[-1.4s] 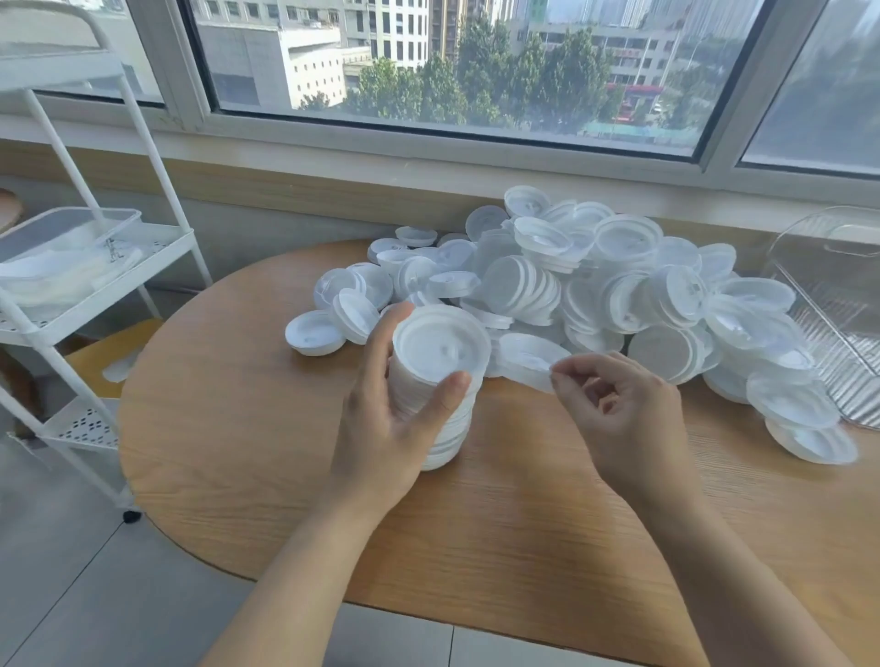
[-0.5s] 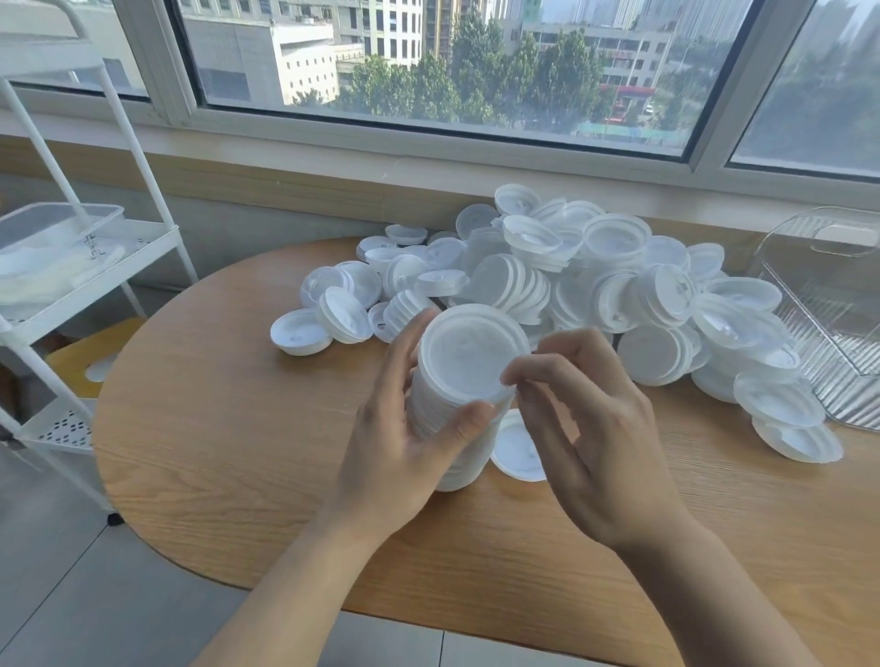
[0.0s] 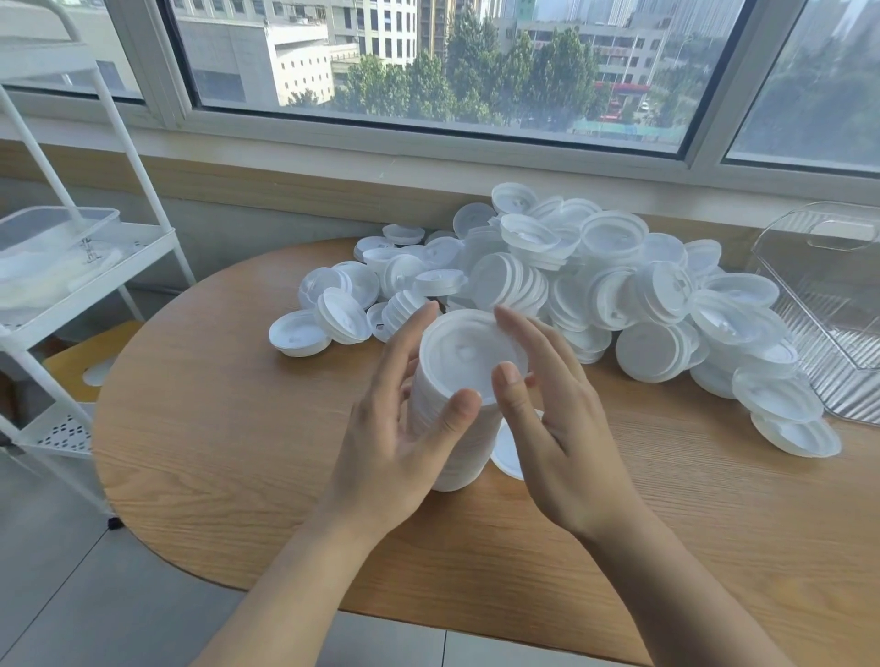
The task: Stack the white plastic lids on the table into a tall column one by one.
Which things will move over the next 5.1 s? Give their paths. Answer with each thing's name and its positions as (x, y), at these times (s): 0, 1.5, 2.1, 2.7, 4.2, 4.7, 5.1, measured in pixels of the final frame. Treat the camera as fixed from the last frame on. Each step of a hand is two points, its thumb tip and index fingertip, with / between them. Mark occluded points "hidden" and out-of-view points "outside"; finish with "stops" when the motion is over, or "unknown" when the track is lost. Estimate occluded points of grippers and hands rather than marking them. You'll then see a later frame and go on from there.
tall stack of white lids: (461, 406) (494, 379) (623, 494) (580, 489) (575, 496) (770, 499) outside
left hand: (477, 386)/(437, 305) (523, 508)/(467, 328) (638, 597)/(599, 416) (599, 481)/(575, 393) (606, 631)/(572, 431) (793, 603)/(797, 424) outside
right hand: (504, 363)/(501, 313) (505, 483)/(554, 334) (686, 502)/(690, 384) (644, 476)/(626, 386) (613, 620)/(656, 439) (799, 594)/outside outside

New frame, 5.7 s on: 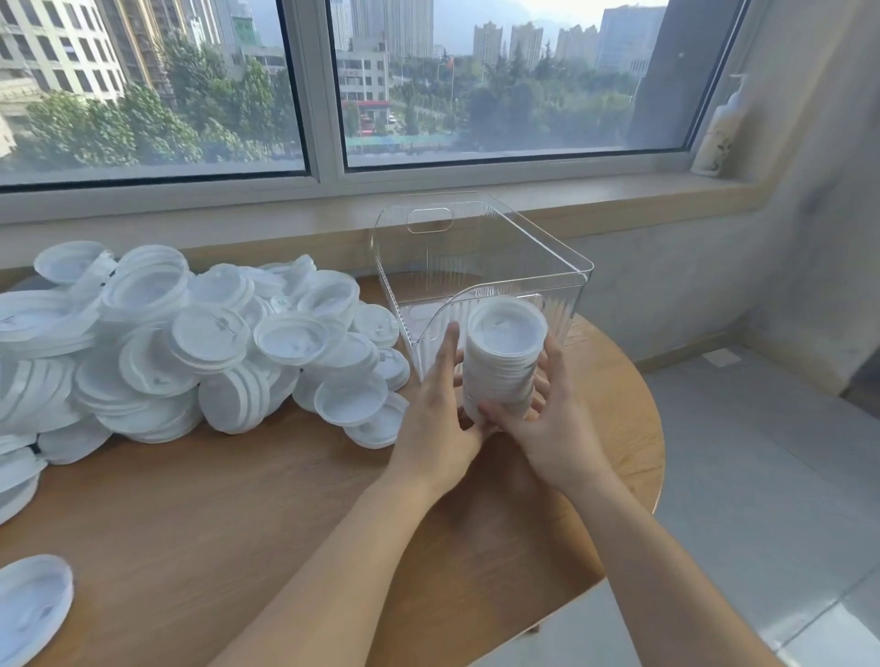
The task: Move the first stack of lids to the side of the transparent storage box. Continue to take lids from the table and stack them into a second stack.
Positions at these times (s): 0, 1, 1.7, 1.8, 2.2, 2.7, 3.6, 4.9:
short stack of white lids: (27, 609) (27, 609) (27, 609) (27, 609) outside outside outside outside
left hand: (494, 418)/(447, 319) (271, 557)/(149, 409) outside outside outside outside outside outside
right hand: (480, 407)/(532, 327) (241, 575)/(312, 407) outside/(18, 509) outside/(19, 503) outside outside outside outside

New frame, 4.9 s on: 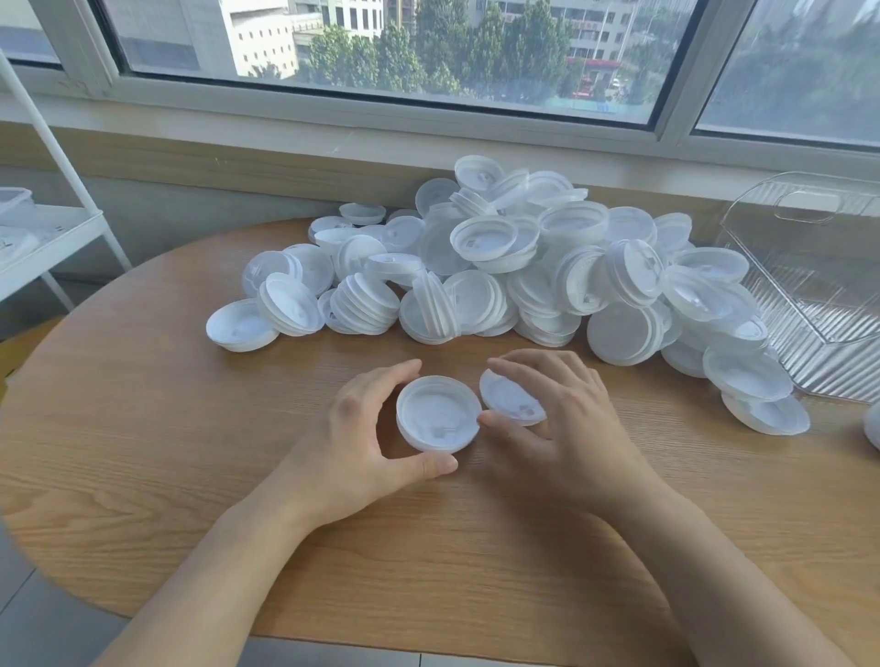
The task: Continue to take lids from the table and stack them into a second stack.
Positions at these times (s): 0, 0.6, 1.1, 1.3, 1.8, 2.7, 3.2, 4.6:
white plastic lid: (512, 395) (477, 371) (439, 404) (441, 405) (427, 399) (427, 399) hidden hidden
white plastic lid: hidden hidden hidden hidden (468, 301) (473, 306) (442, 345) (431, 400)
left hand: (455, 464)/(422, 355) (456, 461)/(429, 364) (455, 462)/(421, 352) (457, 449)/(424, 352) (449, 440)/(408, 347) stops
right hand: (482, 412)/(486, 366) (494, 407)/(485, 398) (461, 434)/(449, 414) (474, 410)/(473, 362) (458, 383)/(464, 347) (445, 341)/(445, 342) (476, 374)/(472, 377) (459, 412)/(458, 370)

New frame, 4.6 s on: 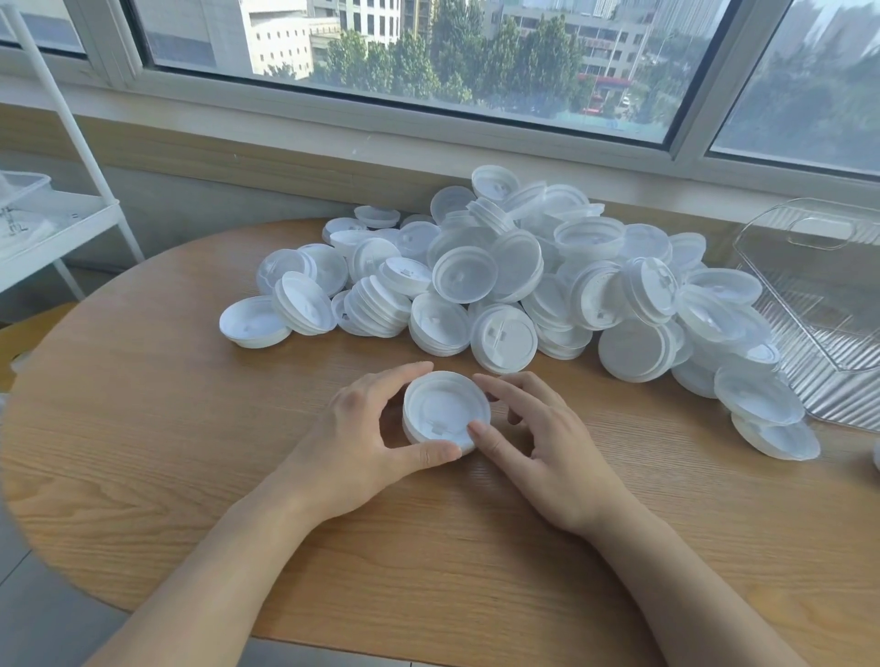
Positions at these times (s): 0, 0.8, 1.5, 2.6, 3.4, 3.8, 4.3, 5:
short stack of white lids: (445, 414) (430, 406) (402, 387) (438, 412) (441, 397) (458, 383) (460, 385) (443, 378)
white plastic lid: (445, 407) (430, 400) (402, 382) hidden hidden hidden hidden hidden
white plastic lid: (440, 319) (440, 319) (442, 313) (447, 387) stops
left hand: (462, 454)/(434, 357) (449, 442)/(414, 353) (423, 420)/(380, 336) (451, 460)/(422, 351) (456, 433)/(428, 351) (470, 418)/(445, 342) (472, 426)/(449, 344) (456, 419)/(434, 338)
right hand: (473, 421)/(471, 378) (444, 412)/(451, 365) (462, 366)/(447, 348) (479, 406)/(476, 376) (485, 387)/(492, 344) (491, 379)/(515, 311) (487, 381)/(505, 303) (503, 382)/(525, 331)

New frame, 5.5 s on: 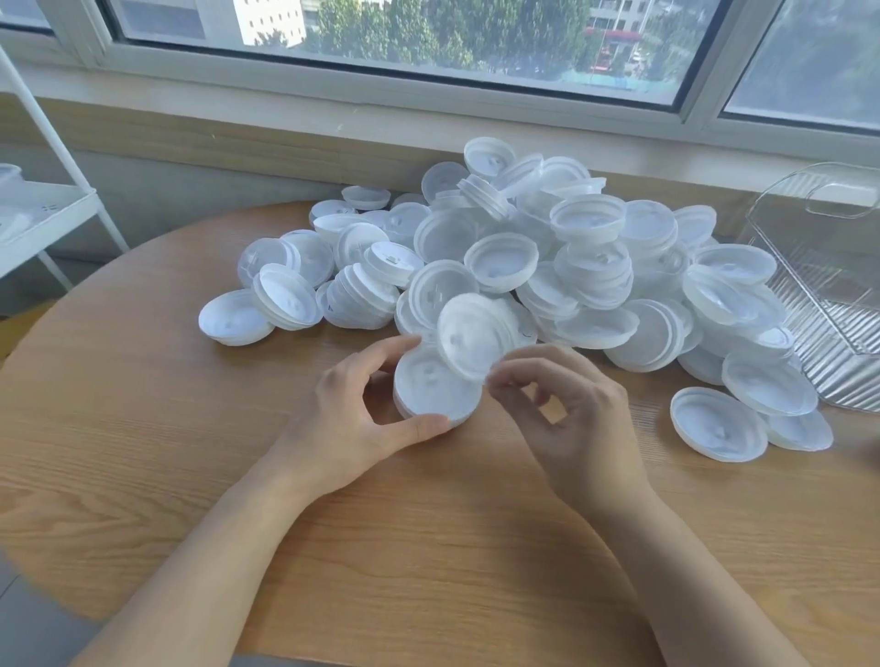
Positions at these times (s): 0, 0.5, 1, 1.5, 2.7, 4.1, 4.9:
short stack of white lids: (436, 386) (438, 387) (436, 385) (426, 374) (404, 366) (443, 384) (489, 406)
white plastic lid: (477, 336) (436, 376) (434, 378) (413, 363) (413, 363) hidden hidden
white plastic lid: hidden (504, 322) (504, 322) (506, 324) (490, 367) (492, 420) (492, 420)
white plastic lid: (718, 424) (718, 424) (718, 424) (718, 424) (718, 424) (718, 424) (691, 428)
left hand: (452, 428)/(427, 338) (451, 424)/(427, 330) (457, 431)/(429, 334) (446, 417)/(418, 329) (423, 409)/(393, 324) (458, 417)/(432, 331) (502, 450)/(475, 346)
right hand: (498, 386)/(493, 385) (467, 396)/(467, 352) (459, 403)/(461, 352) (490, 386)/(486, 348) (507, 395)/(506, 392) (478, 402)/(486, 348) (677, 451)/(663, 427)

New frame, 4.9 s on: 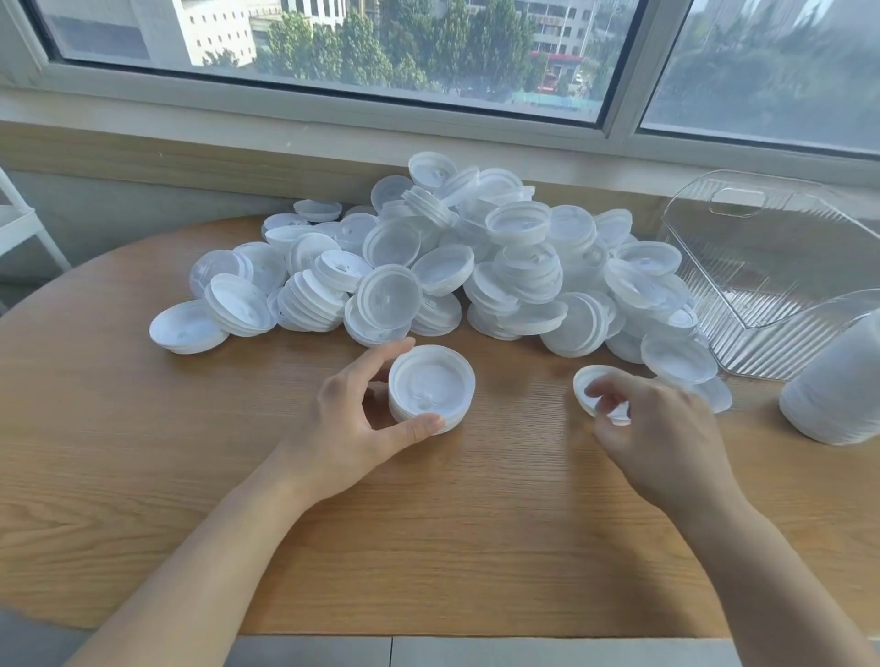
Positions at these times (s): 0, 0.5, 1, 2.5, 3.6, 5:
short stack of white lids: (432, 389) (401, 380) (397, 379) (340, 360) (356, 365) (322, 357)
white plastic lid: (602, 393) (462, 348) (399, 365) (340, 353) hidden hidden
white plastic lid: (389, 296) (389, 296) (389, 296) (385, 296) (356, 352) (322, 346)
white plastic lid: hidden hidden hidden hidden (363, 305) (400, 342)
left hand: (443, 426)/(419, 337) (415, 418)/(391, 330) (416, 419)/(393, 333) (361, 397)/(331, 323) (368, 392)/(345, 314) (335, 378)/(312, 315)
right hand: (603, 421)/(590, 400) (482, 387)/(473, 383) (432, 393)/(414, 392) (406, 326)/(409, 305) (383, 353)/(386, 318) (403, 374)/(403, 374)

